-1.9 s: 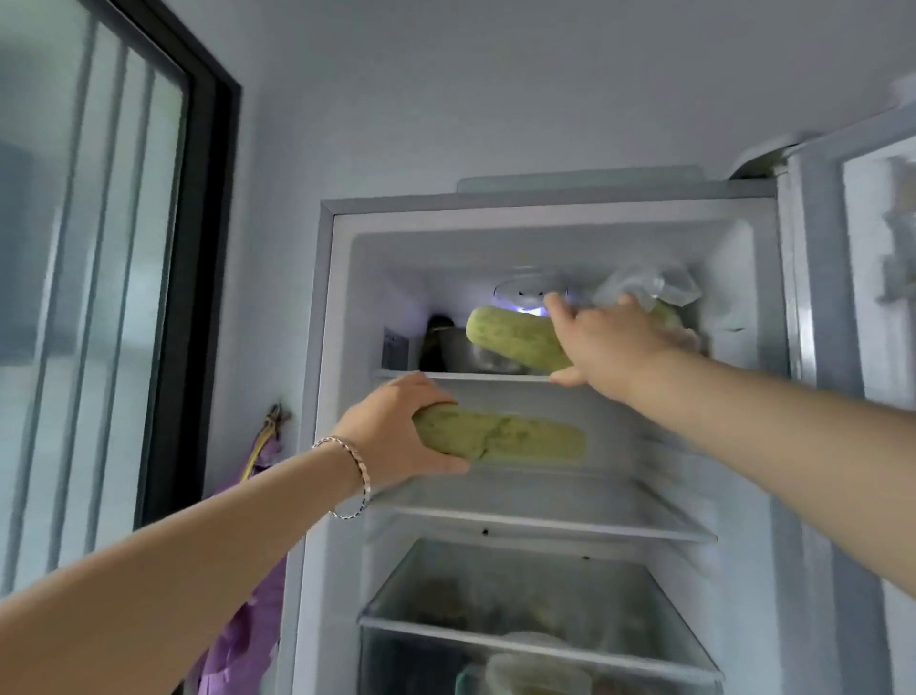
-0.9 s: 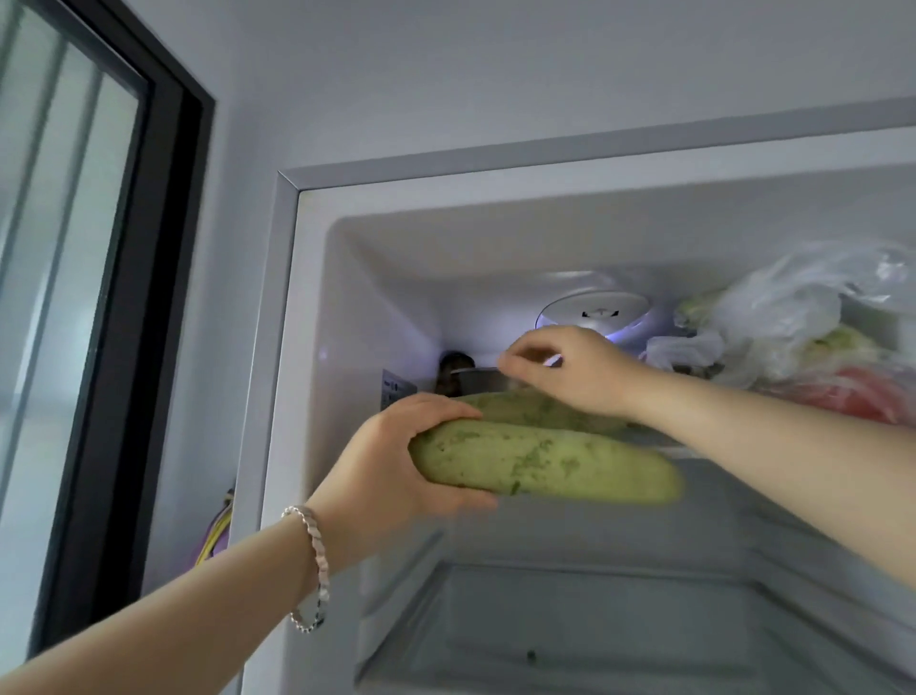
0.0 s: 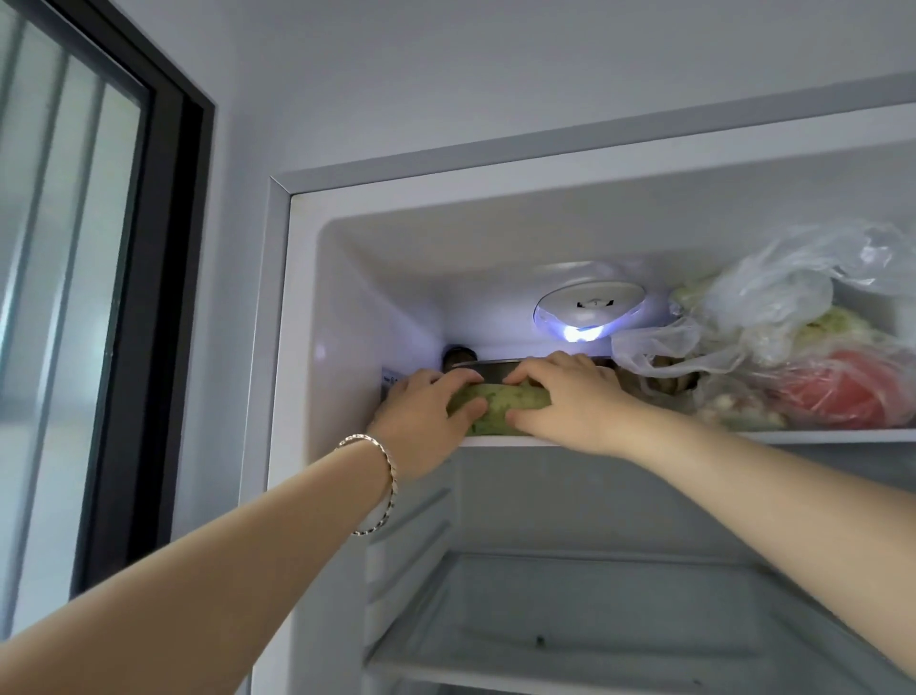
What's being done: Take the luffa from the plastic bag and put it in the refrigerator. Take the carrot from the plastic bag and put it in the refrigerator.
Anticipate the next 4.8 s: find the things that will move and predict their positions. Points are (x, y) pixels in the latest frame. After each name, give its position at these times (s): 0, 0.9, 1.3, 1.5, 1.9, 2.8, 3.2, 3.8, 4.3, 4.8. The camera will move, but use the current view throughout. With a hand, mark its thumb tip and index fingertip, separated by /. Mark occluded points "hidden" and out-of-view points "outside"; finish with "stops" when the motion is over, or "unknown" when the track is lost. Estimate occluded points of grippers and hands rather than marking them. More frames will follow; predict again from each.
pale green luffa with dark spots: (501, 408) (280, 512) stops

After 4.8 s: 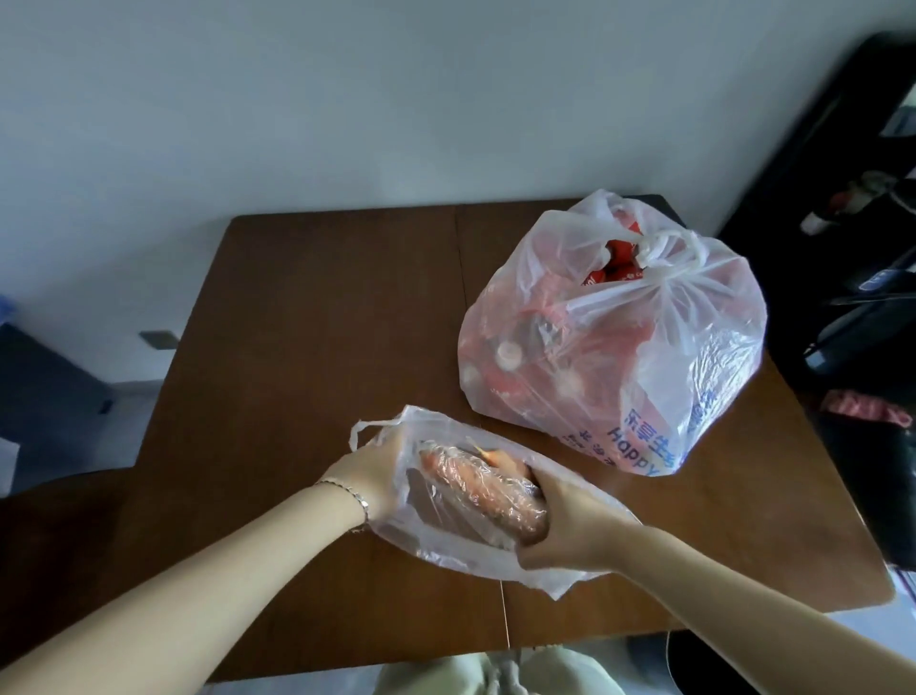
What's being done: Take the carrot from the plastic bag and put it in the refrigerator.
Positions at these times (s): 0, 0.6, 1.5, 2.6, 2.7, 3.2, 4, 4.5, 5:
small clear plastic bag: (479, 502) (477, 439) hidden hidden hidden hidden hidden hidden hidden
plastic-wrapped carrot: (484, 490) (827, 250) hidden hidden hidden hidden hidden hidden hidden
unwrapped orange carrot: (504, 464) (694, 283) hidden hidden hidden hidden hidden hidden hidden
left hand: (395, 479)/(400, 440) (410, 380)/(410, 364) unknown
right hand: (509, 557)/(490, 474) (727, 263)/(724, 294) unknown

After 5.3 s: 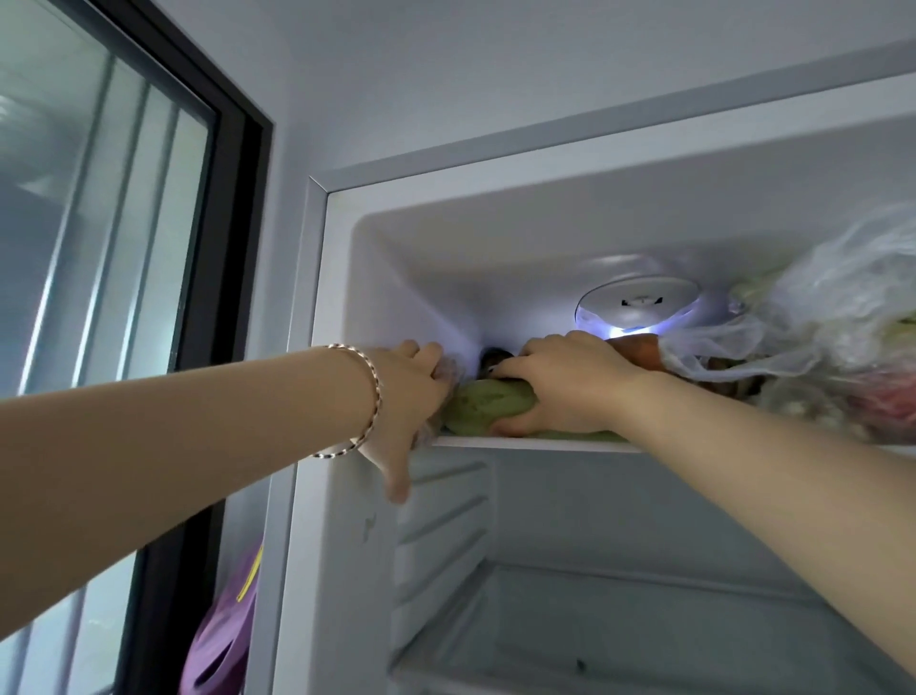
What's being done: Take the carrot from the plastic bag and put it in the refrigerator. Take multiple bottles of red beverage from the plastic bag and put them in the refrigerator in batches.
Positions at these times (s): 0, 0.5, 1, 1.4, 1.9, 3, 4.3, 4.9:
pale green luffa with dark spots: (522, 411) (531, 412) (532, 411) (529, 411) (575, 415) hidden hidden hidden
left hand: (409, 491)/(471, 363) (437, 398)/(472, 345) (458, 412)/(472, 376) (449, 410)/(474, 353) (279, 476)/(285, 503) unknown
right hand: (477, 418)/(476, 369) (487, 421)/(482, 369) (505, 412)/(519, 349) (517, 405)/(537, 338) (416, 484)/(425, 489) unknown

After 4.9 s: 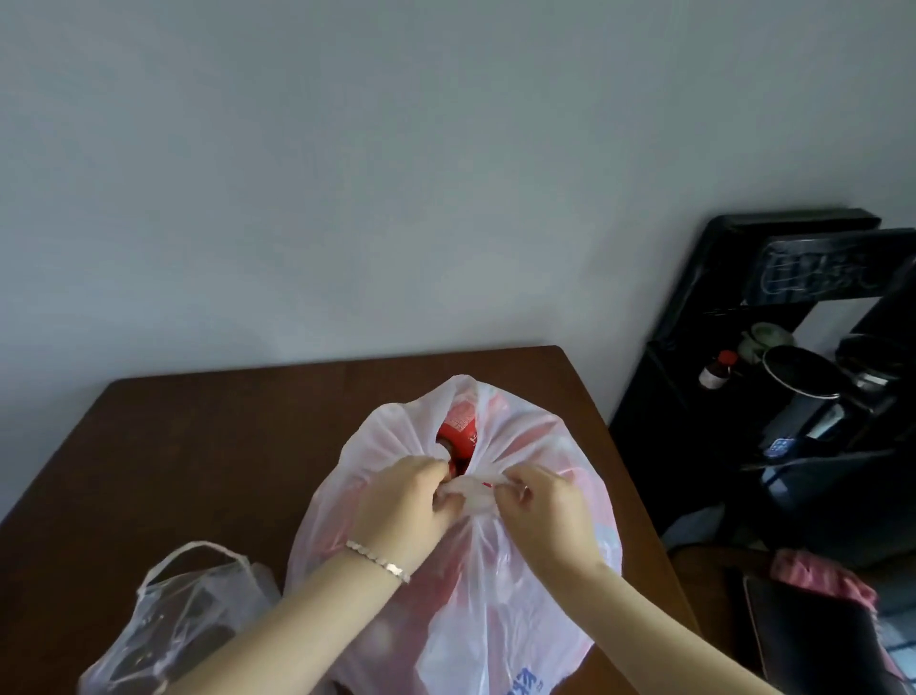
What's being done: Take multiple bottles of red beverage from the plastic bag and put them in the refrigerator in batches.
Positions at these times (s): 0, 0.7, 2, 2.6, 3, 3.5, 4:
large white printed shopping bag: (458, 537) (464, 555) (480, 592) (461, 587) (486, 585) stops
red juice bottle: hidden hidden hidden (360, 533) (380, 500) (457, 583) (463, 608)
red juice bottle: hidden hidden (455, 608) (455, 608) (461, 578) (498, 589) hidden
left hand: (464, 477)/(440, 495) (498, 532)/(445, 439) outside (336, 536)/(326, 519) (404, 522)/(386, 472) (480, 625)/(475, 528) (482, 646)/(471, 529)
right hand: (505, 476)/(493, 491) (526, 527)/(508, 487) (574, 542)/(578, 528) (438, 604)/(454, 548) (479, 567)/(501, 588) (477, 640)/(518, 607) (439, 602)/(468, 541)

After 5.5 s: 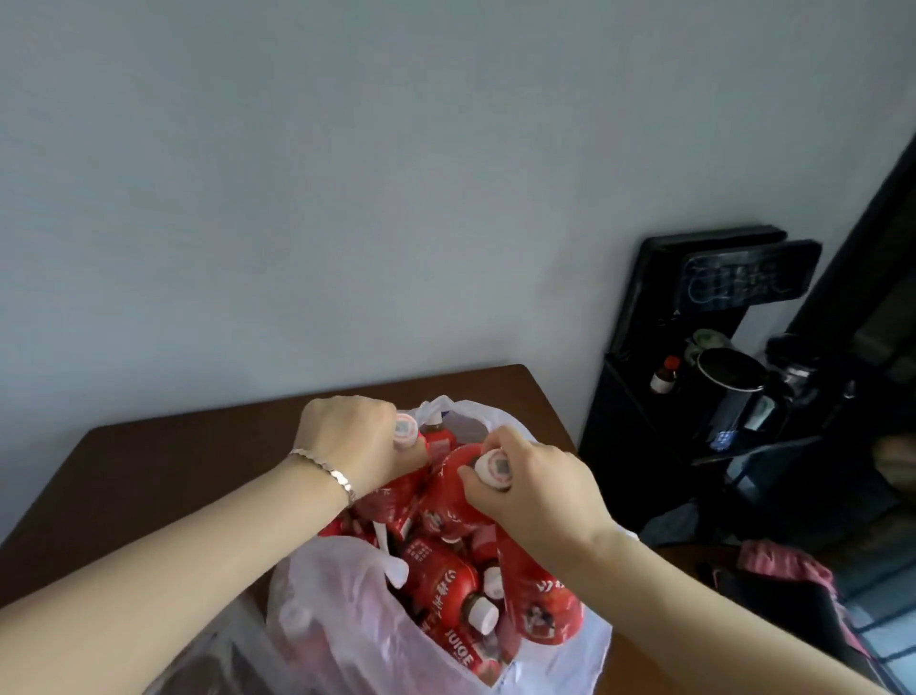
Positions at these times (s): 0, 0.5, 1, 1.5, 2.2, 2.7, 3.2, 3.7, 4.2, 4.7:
red juice bottle: (457, 494) outside hidden hidden hidden hidden hidden hidden hidden hidden
red juice bottle: (538, 588) outside hidden hidden hidden hidden hidden hidden hidden hidden
red juice bottle: (391, 490) (671, 624) hidden hidden hidden hidden hidden hidden hidden hidden
left hand: (427, 416)/(381, 439) (811, 573)/(717, 526) unknown
right hand: (454, 459)/(477, 442) outside unknown

